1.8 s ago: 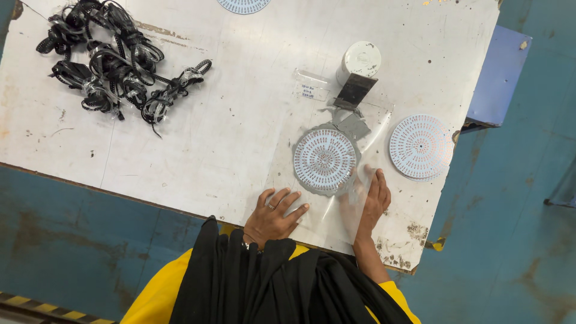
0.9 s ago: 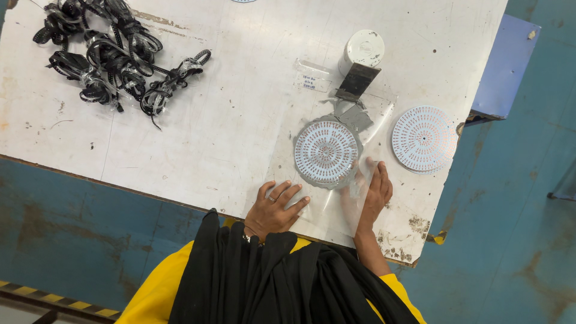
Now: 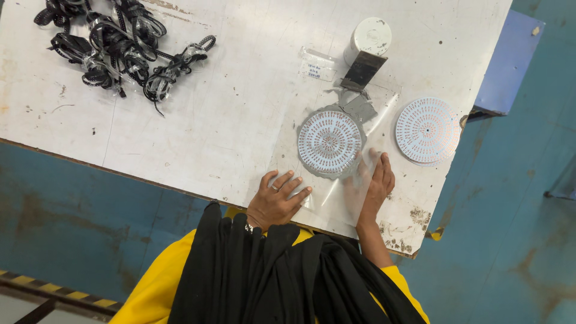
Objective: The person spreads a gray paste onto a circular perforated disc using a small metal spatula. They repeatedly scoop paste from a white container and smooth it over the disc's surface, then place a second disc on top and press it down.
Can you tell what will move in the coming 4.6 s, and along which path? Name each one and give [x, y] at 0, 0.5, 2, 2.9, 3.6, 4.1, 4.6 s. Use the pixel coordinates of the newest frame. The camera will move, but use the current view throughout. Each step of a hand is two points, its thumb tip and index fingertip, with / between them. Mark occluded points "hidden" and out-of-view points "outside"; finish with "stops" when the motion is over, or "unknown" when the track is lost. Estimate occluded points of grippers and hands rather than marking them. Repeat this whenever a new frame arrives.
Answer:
flat metal spatula blade: [364, 71] [364, 71] [362, 74] [371, 87] [371, 100] [337, 104] [318, 144]
left hand: [303, 202]/[309, 188] [305, 199]/[311, 185] [327, 216]/[331, 175] [327, 222]/[330, 180] stops
right hand: [351, 174]/[360, 154] [382, 182]/[387, 164] [365, 74]/[358, 65] [379, 85]/[364, 83] [386, 96]/[374, 92] [344, 107]/[340, 106] [328, 146]/[321, 141]

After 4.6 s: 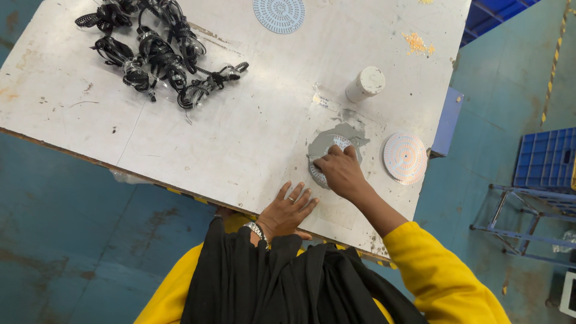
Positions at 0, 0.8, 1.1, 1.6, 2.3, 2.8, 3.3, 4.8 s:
flat metal spatula blade: [318, 164] [330, 142] [312, 146] [320, 187] [331, 142] [346, 159] [339, 181] [325, 191]
left hand: [317, 242]/[321, 197] [313, 235]/[322, 194] [315, 238]/[321, 195] [305, 228]/[315, 197] [301, 212]/[315, 196] [300, 212]/[315, 198] [294, 225]/[307, 201] [301, 239]/[313, 198]
right hand: [322, 167]/[315, 163] [340, 142]/[323, 139] [324, 145]/[307, 144] [326, 189]/[320, 184] [333, 142]/[315, 138] [355, 156]/[338, 152] [348, 185]/[340, 173] [338, 190]/[321, 187]

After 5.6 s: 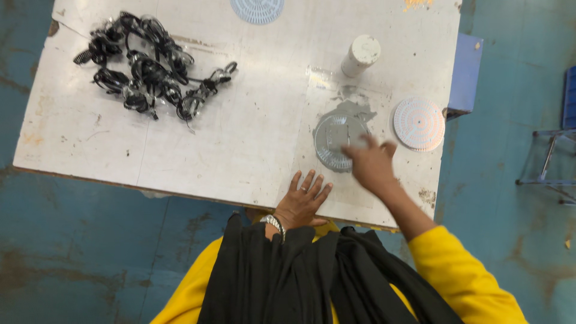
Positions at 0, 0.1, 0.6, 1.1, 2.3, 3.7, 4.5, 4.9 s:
flat metal spatula blade: [345, 152] [339, 146] [339, 174] [350, 119] [349, 167] [362, 169] [348, 108] [349, 129]
right hand: [351, 157]/[338, 144] [349, 153]/[336, 140] [354, 178]/[338, 168] [365, 123]/[343, 117] [362, 169]/[345, 164] [372, 164]/[356, 165] [351, 112]/[333, 93] [365, 133]/[344, 128]

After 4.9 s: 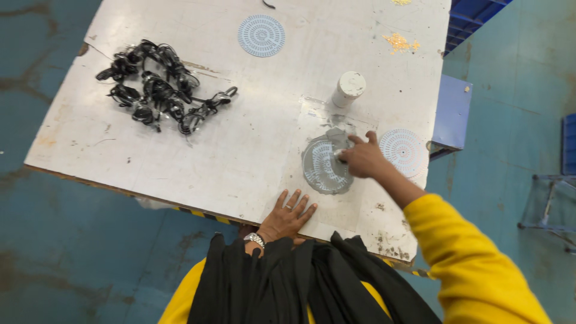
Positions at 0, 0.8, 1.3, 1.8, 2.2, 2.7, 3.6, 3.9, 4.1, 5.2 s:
flat metal spatula blade: [340, 156] [336, 152] [354, 166] [345, 147] [346, 177] [330, 151] [330, 198] [335, 152] [337, 167] [347, 117]
left hand: [311, 242]/[320, 201] [309, 225]/[321, 201] [311, 231]/[321, 201] [314, 245]/[320, 202] [314, 248]/[320, 205] [316, 246]/[322, 204] [315, 248]/[321, 207] [315, 248]/[320, 206] [313, 249]/[319, 207] [312, 233]/[320, 206]
right hand: [355, 161]/[335, 155] [340, 150]/[332, 153] [365, 167]/[350, 166] [352, 149]/[338, 146] [357, 181]/[343, 177] [340, 156]/[324, 150] [340, 200]/[331, 198] [341, 154]/[329, 153] [342, 167]/[332, 167] [347, 121]/[354, 74]

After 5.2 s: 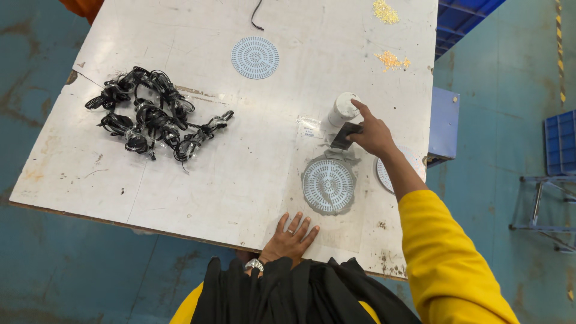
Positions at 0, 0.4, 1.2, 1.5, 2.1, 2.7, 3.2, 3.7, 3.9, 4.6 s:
clear plastic stencil sheet: [328, 194] [328, 194] [328, 194] [328, 194] [330, 183] [347, 158] [372, 177] [361, 185] [361, 184] [351, 164]
pale blue patterned disc: [328, 185] [328, 185] [328, 185] [328, 185] [328, 185] [328, 185] [274, 150] [265, 141] [254, 103] [265, 107]
left hand: [313, 251]/[319, 223] [313, 252]/[317, 225] [298, 247]/[314, 225] [293, 240]/[310, 223] [294, 219]/[299, 212] [346, 158]/[349, 161] [359, 199]/[356, 198] [359, 222]/[346, 221] [353, 213]/[346, 210] [315, 172]/[314, 173]
right hand: [343, 138]/[348, 92] [346, 135]/[373, 88] [361, 228]/[380, 211] [350, 227]/[369, 208] [366, 212]/[367, 191] [377, 188]/[375, 184] [336, 175]/[362, 162] [304, 164]/[307, 163] [303, 159]/[305, 152] [395, 170]/[445, 173]

